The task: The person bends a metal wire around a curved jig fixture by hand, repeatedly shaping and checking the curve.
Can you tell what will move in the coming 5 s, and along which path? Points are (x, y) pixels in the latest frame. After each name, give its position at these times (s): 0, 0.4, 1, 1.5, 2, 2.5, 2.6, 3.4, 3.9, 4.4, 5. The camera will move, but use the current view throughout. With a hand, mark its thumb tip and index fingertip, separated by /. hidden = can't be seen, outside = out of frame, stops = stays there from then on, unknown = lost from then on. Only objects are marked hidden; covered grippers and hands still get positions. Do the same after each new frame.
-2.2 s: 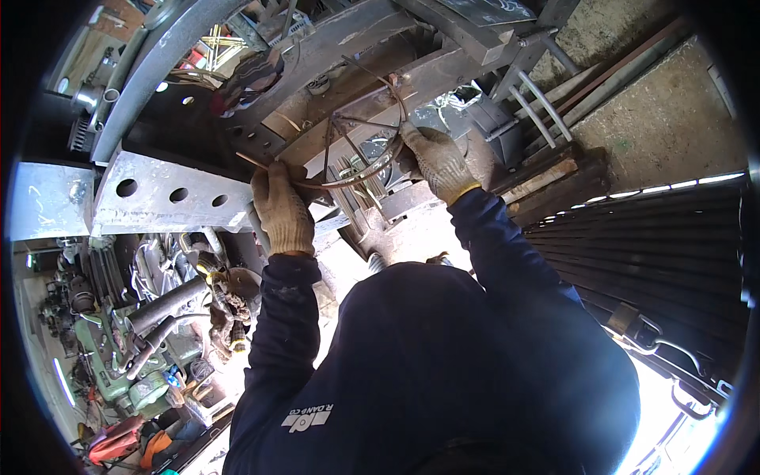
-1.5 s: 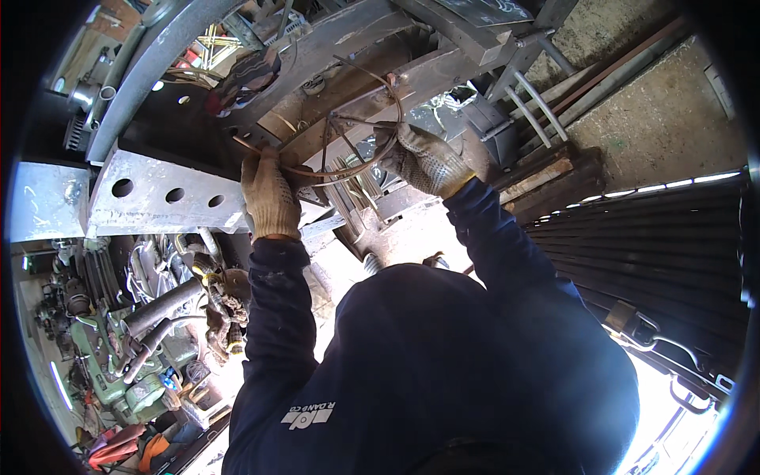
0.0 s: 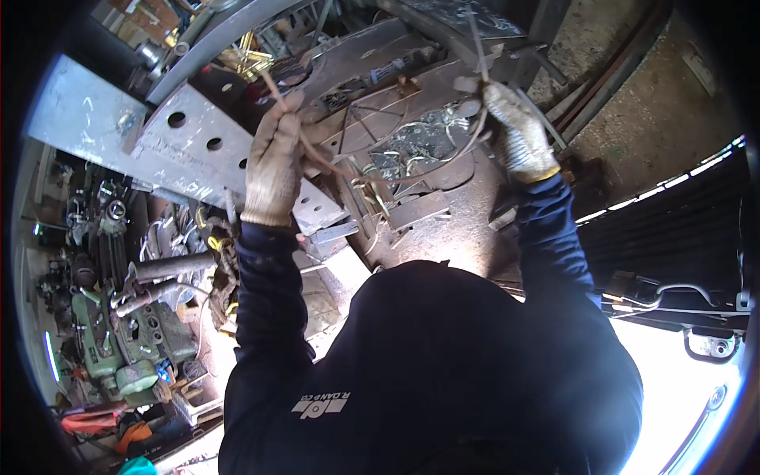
thin metal wire: (398, 182) (410, 178) (418, 15) (425, 32) (417, 39) (379, 93) (377, 95) (295, 176) (196, 273) (192, 354) (215, 317)
left hand: (291, 114)/(301, 99) (296, 108)/(306, 87) (321, 135)/(330, 138) (318, 139)/(330, 140) (316, 152)/(348, 151) (319, 193)/(339, 181) (319, 195)/(342, 182) (294, 281)/(304, 262) (249, 349)/(248, 332) (227, 393)/(228, 379) (241, 354)/(239, 348)
right hand: (492, 88)/(469, 85) (512, 87)/(487, 77) (511, 93)/(499, 90) (548, 88)/(498, 88) (540, 92)/(493, 91) (477, 131)/(460, 128) (476, 131)/(459, 129) (409, 177)/(399, 164) (267, 239)/(266, 237) (219, 316)/(204, 308) (295, 268)/(292, 259)

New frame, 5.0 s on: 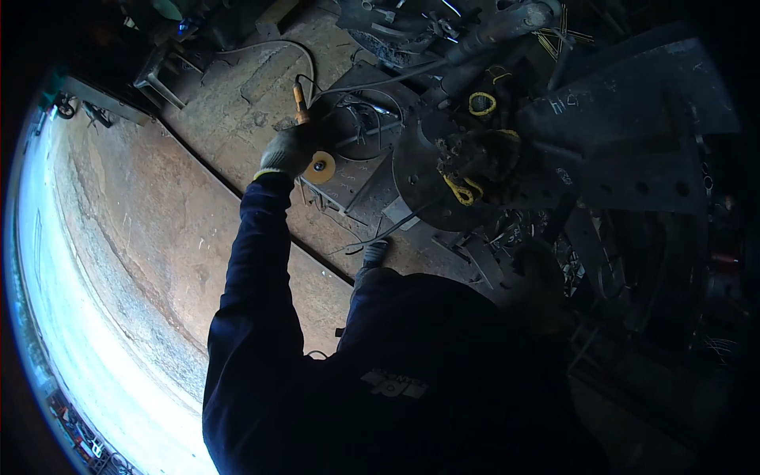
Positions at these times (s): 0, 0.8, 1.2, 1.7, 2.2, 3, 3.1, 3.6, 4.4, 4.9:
thin metal wire: (366, 103) (381, 95) (383, 96) hidden hidden hidden hidden hidden hidden hidden
thin metal wire: hidden hidden hidden hidden hidden hidden hidden hidden (495, 265) (524, 348)
left hand: (307, 144)/(312, 137) (352, 102)/(352, 94) (305, 90)/(303, 90) (268, 211)/(265, 208) (363, 291)/(354, 291) (607, 277)/(617, 261) (604, 274)/(615, 259) (601, 269)/(613, 261) (607, 273)/(621, 264) (531, 351)/(521, 347)
right hand: (525, 257)/(523, 243) (527, 304)/(526, 297) (518, 304)/(517, 298) (499, 289)/(495, 281) (500, 322)/(495, 317) (448, 238)/(445, 241) (446, 228)/(443, 233) (444, 222)/(434, 224) (467, 312)/(461, 314) (464, 395)/(461, 393)

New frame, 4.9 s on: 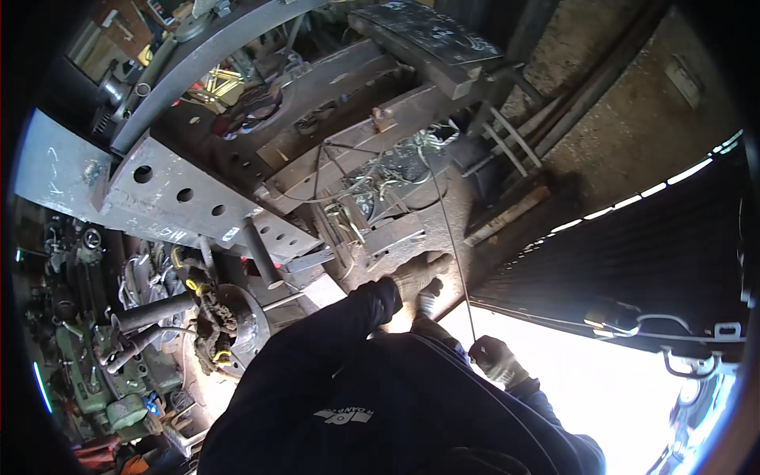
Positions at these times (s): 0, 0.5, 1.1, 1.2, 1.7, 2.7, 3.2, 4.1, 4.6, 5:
thin metal wire: (456, 255) (455, 206) (424, 168) (424, 170) (429, 167) (439, 188) (412, 194) (397, 188) (393, 173) (394, 167)
left hand: (451, 259)/(449, 262) (470, 249)/(477, 251) (308, 177)/(305, 165) (296, 172)/(291, 159) (302, 158)/(295, 155) (304, 153)/(295, 155) (305, 147)/(292, 152) (304, 151)/(290, 152) (299, 157)/(287, 153) (305, 153)/(290, 156)
right hand: (472, 353)/(471, 353) (485, 276)/(491, 248) (427, 178)/(422, 164) (426, 177)/(422, 164) (417, 164)/(411, 156) (439, 174)/(418, 176) (420, 190)/(405, 186) (384, 188)/(383, 192) (378, 178)/(366, 177) (380, 177)/(376, 169)

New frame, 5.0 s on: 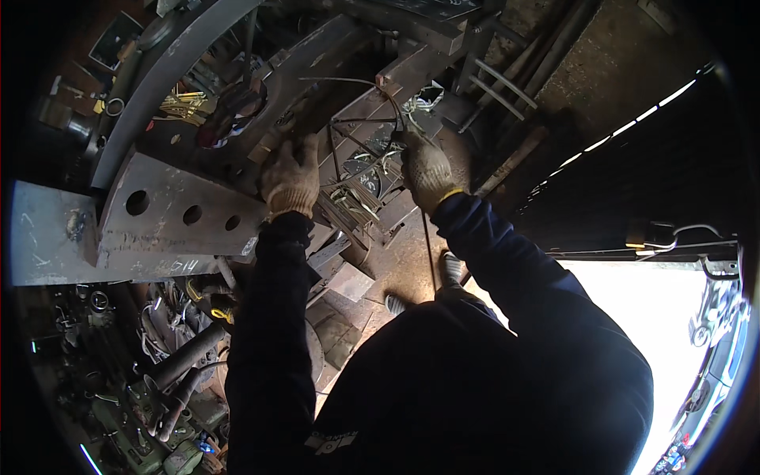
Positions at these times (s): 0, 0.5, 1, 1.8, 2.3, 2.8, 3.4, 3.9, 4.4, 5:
thin metal wire: (406, 133) (400, 121) (399, 120) (391, 113) (387, 112) (388, 105) (389, 106) (399, 148) (446, 176) (431, 158)
left hand: (309, 139)/(290, 147) (307, 140)/(288, 147) (308, 143)/(290, 148) (306, 151)/(289, 150) (303, 146)/(288, 150) (299, 144)/(286, 149) (302, 143)/(293, 147) (423, 161)/(416, 144) (443, 181)/(451, 139) (436, 196)/(424, 172)
right hand: (394, 146)/(386, 139) (390, 132)/(384, 133) (410, 146)/(387, 160) (390, 137)/(373, 158) (385, 136)/(373, 145) (398, 112)/(384, 140) (385, 140)/(383, 137) (390, 210)/(388, 191) (453, 191)/(445, 179) (427, 144)/(411, 158)

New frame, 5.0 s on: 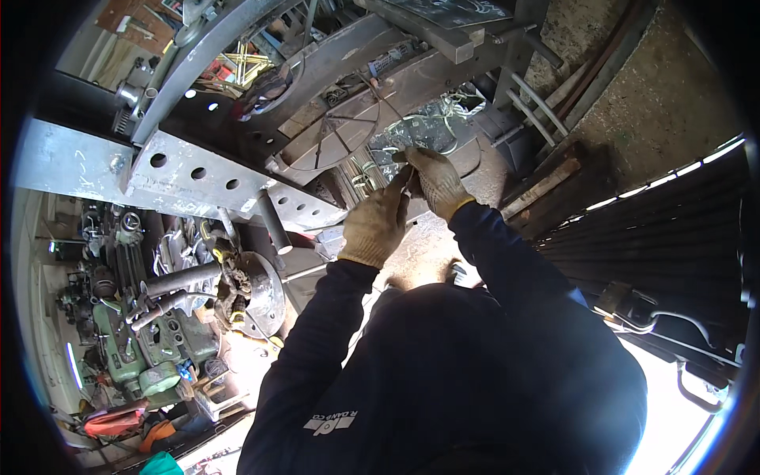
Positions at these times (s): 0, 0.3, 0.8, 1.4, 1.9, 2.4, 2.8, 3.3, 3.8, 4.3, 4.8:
thin metal wire: (411, 164) (408, 163) (411, 153) (409, 157) (390, 156) (381, 148) (387, 145) (388, 144) (382, 140) (381, 134) (390, 132)
left hand: (406, 200)/(401, 176) (402, 196)/(394, 190) (406, 196)/(397, 194) (397, 194)/(392, 188) (374, 189)/(375, 173) (365, 184)/(363, 165) (381, 169)/(377, 157) (372, 173)/(368, 158) (362, 169)/(361, 155) (361, 159)/(361, 140) (380, 165)/(375, 153)
right hand: (409, 150)/(395, 161) (407, 146)/(392, 157) (410, 143)/(397, 156) (410, 99)/(370, 121) (400, 97)/(380, 96) (401, 97)/(386, 95) (391, 87)/(375, 96) (413, 97)/(380, 108) (398, 106)/(370, 115) (390, 120)/(373, 124) (400, 115)/(378, 123)

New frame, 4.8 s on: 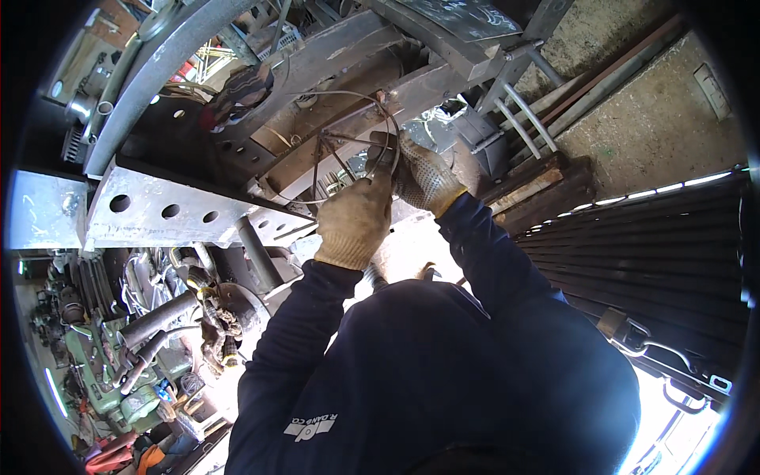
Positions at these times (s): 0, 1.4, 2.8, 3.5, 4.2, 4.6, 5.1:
thin metal wire: (397, 152) (292, 21) (435, 211) (380, 189) (371, 174) (378, 175) (378, 166)
left hand: (387, 192)/(381, 177) (155, 174)/(186, 164) (375, 266)/(400, 246) (343, 218)/(353, 202) (344, 201)/(345, 186) (350, 202)/(351, 188) (345, 194)/(338, 191)
right hand: (408, 133)/(382, 140) (435, 104)/(422, 77) (438, 152)/(423, 140) (400, 123)/(392, 130) (398, 131)/(384, 136) (400, 135)/(382, 140) (396, 137)/(380, 142)

